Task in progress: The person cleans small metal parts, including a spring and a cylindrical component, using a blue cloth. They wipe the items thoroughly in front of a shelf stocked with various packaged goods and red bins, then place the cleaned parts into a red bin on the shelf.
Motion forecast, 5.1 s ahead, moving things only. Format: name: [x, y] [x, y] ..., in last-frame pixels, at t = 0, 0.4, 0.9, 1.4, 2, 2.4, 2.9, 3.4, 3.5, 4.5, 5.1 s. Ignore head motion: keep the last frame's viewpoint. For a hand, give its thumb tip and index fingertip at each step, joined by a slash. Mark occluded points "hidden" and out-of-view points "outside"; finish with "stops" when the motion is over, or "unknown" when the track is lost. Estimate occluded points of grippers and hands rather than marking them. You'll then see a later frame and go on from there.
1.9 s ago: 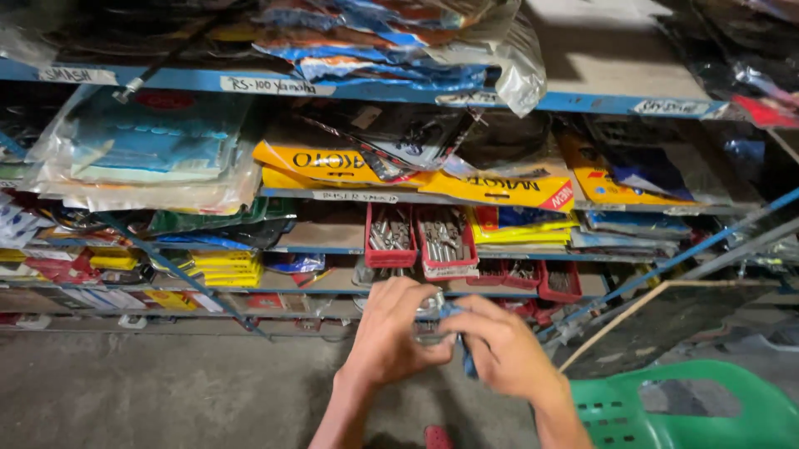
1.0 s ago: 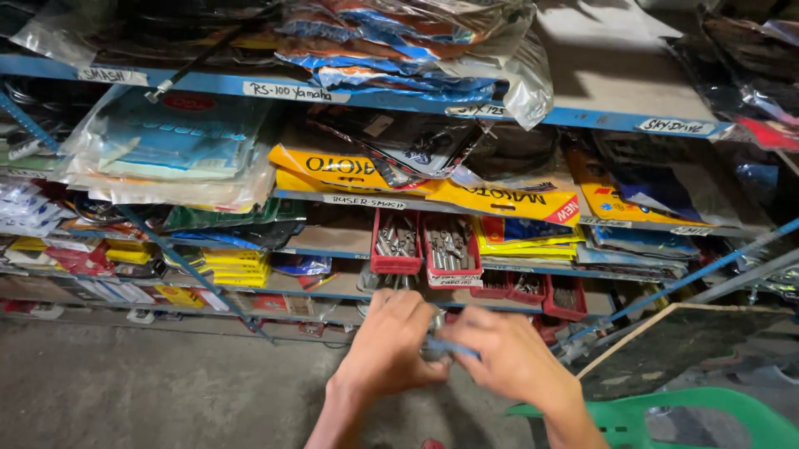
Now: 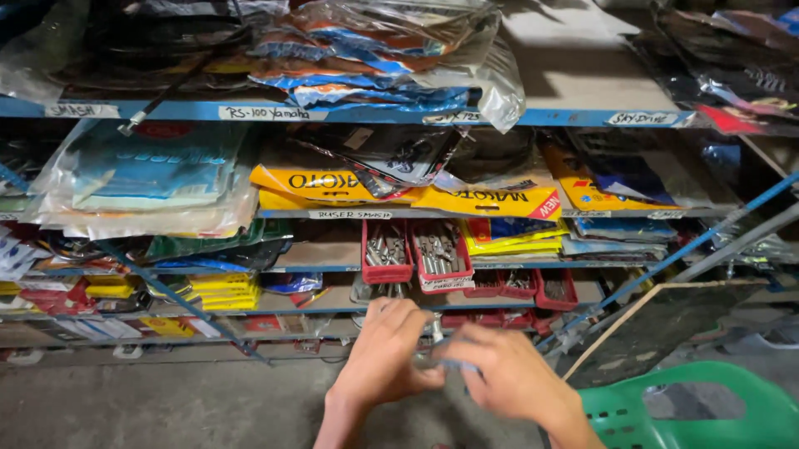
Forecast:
blue cloth: [457, 365] [465, 357] [450, 358] [449, 360] [470, 378] [462, 362] [452, 370] [472, 338] [471, 338] [469, 297] [454, 300]
metal spring with whitish cylindrical sleeve: [436, 331] [449, 358] [427, 331] [432, 346] [433, 333] [441, 345] [427, 334] [428, 326] [437, 325] [427, 294] [433, 299]
left hand: [440, 366]/[432, 323] [447, 373]/[444, 334] [426, 363]/[421, 322] [435, 365]/[428, 328] [431, 367]/[429, 317] [441, 367]/[434, 317] [434, 373]/[423, 320] [437, 353]/[423, 299] [444, 354]/[432, 299] [432, 322]/[421, 286] [436, 327]/[429, 285]
right hand: [469, 368]/[438, 356] [472, 353]/[439, 339] [458, 363]/[418, 349] [463, 359]/[427, 348] [472, 380]/[430, 355] [459, 358]/[444, 329] [446, 366]/[427, 344] [471, 330]/[464, 288] [467, 331]/[458, 293] [450, 291]/[451, 271] [444, 294]/[441, 273]

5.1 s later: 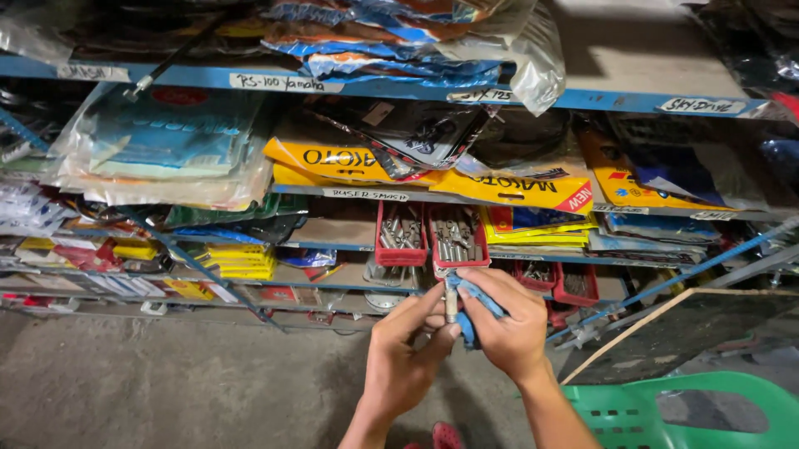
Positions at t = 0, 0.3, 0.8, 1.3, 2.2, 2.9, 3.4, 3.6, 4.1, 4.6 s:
blue cloth: [473, 306] [475, 308] [466, 331] [474, 316] [465, 318] [456, 331] [464, 313] [468, 312] [462, 307] [460, 318]
left hand: [452, 333]/[448, 288] [457, 334]/[457, 288] [446, 329]/[448, 285] [454, 336]/[460, 287] [446, 334]/[455, 293] [438, 330]/[444, 286] [454, 336]/[460, 295] [449, 336]/[459, 299] [445, 326]/[447, 299] [435, 330]/[444, 298]
right hand: [463, 298]/[462, 276] [472, 299]/[461, 278] [457, 328]/[449, 304] [471, 313]/[461, 290] [466, 313]/[458, 291] [454, 330]/[443, 305] [465, 320]/[456, 291] [468, 311]/[459, 285] [459, 313]/[449, 285] [455, 327]/[439, 306]

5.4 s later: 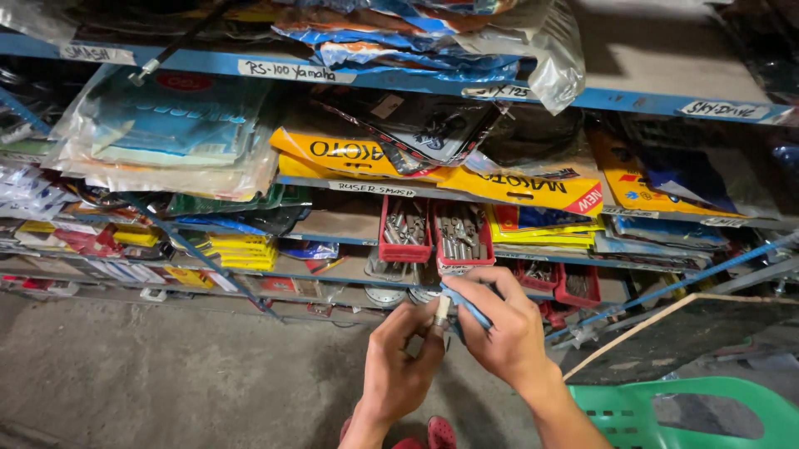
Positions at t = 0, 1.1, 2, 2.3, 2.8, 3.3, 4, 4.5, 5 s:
blue cloth: [466, 308] [474, 321] [485, 327] [475, 338] [474, 331] [488, 333] [483, 335] [492, 336] [494, 330]
metal spring with whitish cylindrical sleeve: [442, 311] [450, 317] [460, 308] [466, 290] [459, 291] [468, 297] [463, 294] [464, 318] [462, 310]
left hand: [437, 339]/[446, 308] [451, 342]/[458, 311] [454, 333]/[469, 300] [453, 322]/[471, 284] [448, 323]/[464, 287] [457, 331]/[472, 289] [457, 323]/[468, 284] [467, 344]/[476, 300] [460, 336]/[460, 293]
right hand: [462, 307]/[451, 278] [468, 319]/[459, 294] [478, 316]/[470, 292] [469, 349]/[458, 318] [472, 342]/[452, 314] [482, 330]/[471, 306] [474, 342]/[461, 314] [484, 337]/[472, 312] [486, 334]/[482, 301]

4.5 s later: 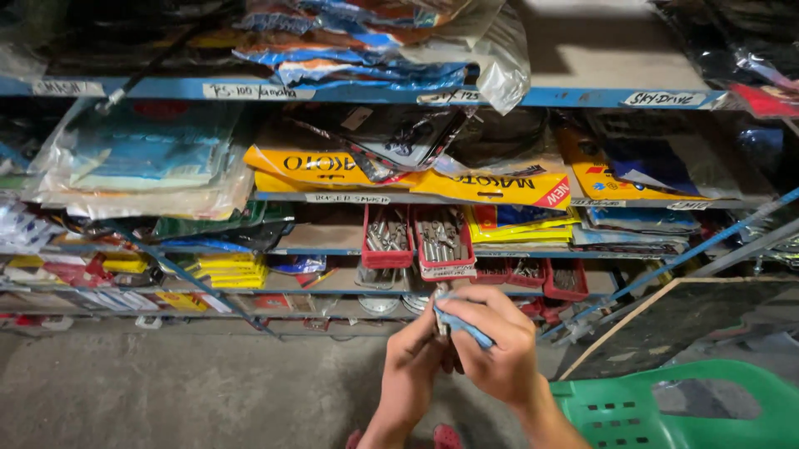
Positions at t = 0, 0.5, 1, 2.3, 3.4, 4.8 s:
blue cloth: [463, 327] [464, 321] [466, 320] [408, 289] [465, 269] [486, 255]
metal spring with whitish cylindrical sleeve: [441, 314] [437, 306] [444, 316] [393, 267] [436, 262] hidden
left hand: [445, 340]/[452, 296] [436, 332]/[435, 291] [445, 335]/[450, 294] [393, 283]/[394, 275] [427, 265]/[442, 258] [468, 262]/[462, 253]
right hand: [457, 329]/[442, 305] [459, 326]/[451, 294] [459, 319]/[451, 294] [398, 295]/[404, 280] [459, 266]/[469, 252] [479, 255]/[484, 244]

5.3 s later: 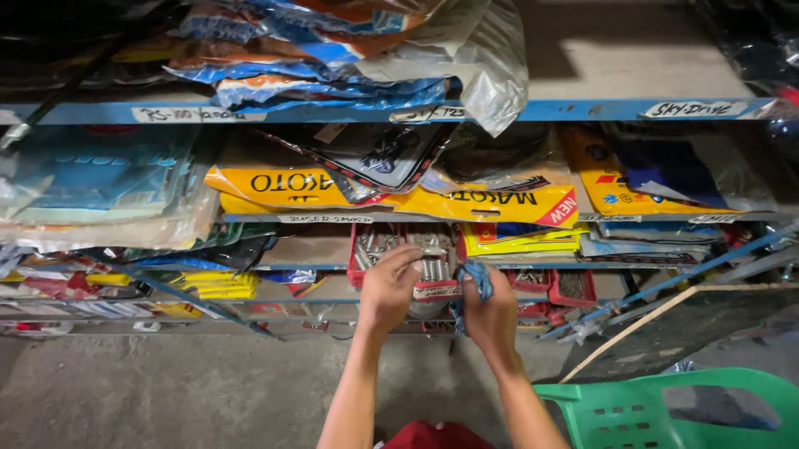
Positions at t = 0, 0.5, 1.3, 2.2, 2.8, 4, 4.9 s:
blue cloth: [474, 284] [425, 320] [416, 358] [406, 350] [405, 360] [422, 360] [421, 388]
metal spring with whitish cylindrical sleeve: [432, 252] [398, 306] [381, 322] [385, 361] [371, 367] [376, 364] [393, 392]
left hand: [421, 268]/[424, 256] [394, 294]/[390, 283] [382, 342]/[377, 295] [395, 396]/[379, 335] [379, 398]/[355, 342] [382, 400]/[371, 341] [392, 436]/[386, 362]
right hand: [463, 276]/[473, 265] [395, 319]/[405, 300] [397, 339]/[405, 327] [398, 354]/[391, 329] [395, 355]/[391, 331] [410, 350]/[412, 326] [408, 383]/[407, 356]

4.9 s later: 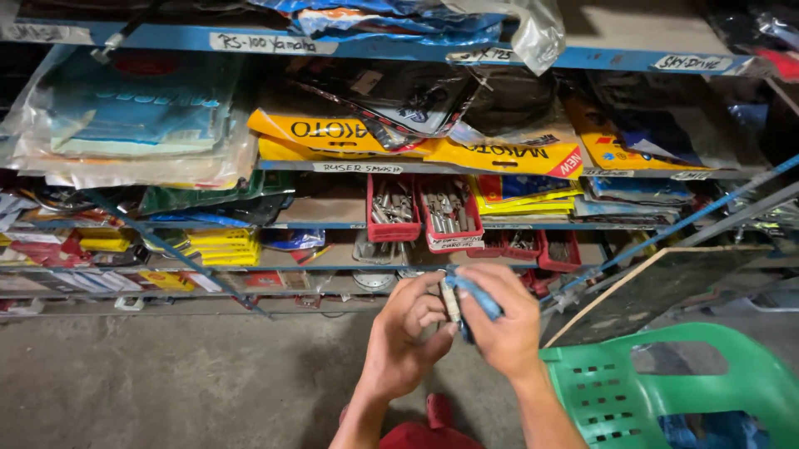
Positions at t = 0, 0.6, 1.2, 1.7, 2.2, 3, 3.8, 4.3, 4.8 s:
blue cloth: [474, 298] [443, 340] [488, 340] [484, 315] [489, 310] [484, 309] [450, 315] [461, 309] [463, 332]
metal spring with whitish cylindrical sleeve: [451, 302] [419, 305] [460, 305] [460, 313] [473, 314] [458, 282] [421, 286] [455, 314] [444, 301]
left hand: [451, 339]/[444, 277] [422, 344]/[419, 294] [465, 345]/[458, 290] [467, 336]/[459, 284] [467, 340]/[469, 290] [460, 322]/[458, 271] [427, 320]/[418, 272] [452, 339]/[455, 285] [449, 333]/[445, 291]
right hand: [462, 296]/[461, 272] [440, 335]/[424, 314] [477, 336]/[467, 316] [469, 313]/[462, 296] [479, 303]/[472, 289] [477, 300]/[467, 288] [454, 312]/[430, 297] [468, 304]/[451, 285] [476, 330]/[447, 309]

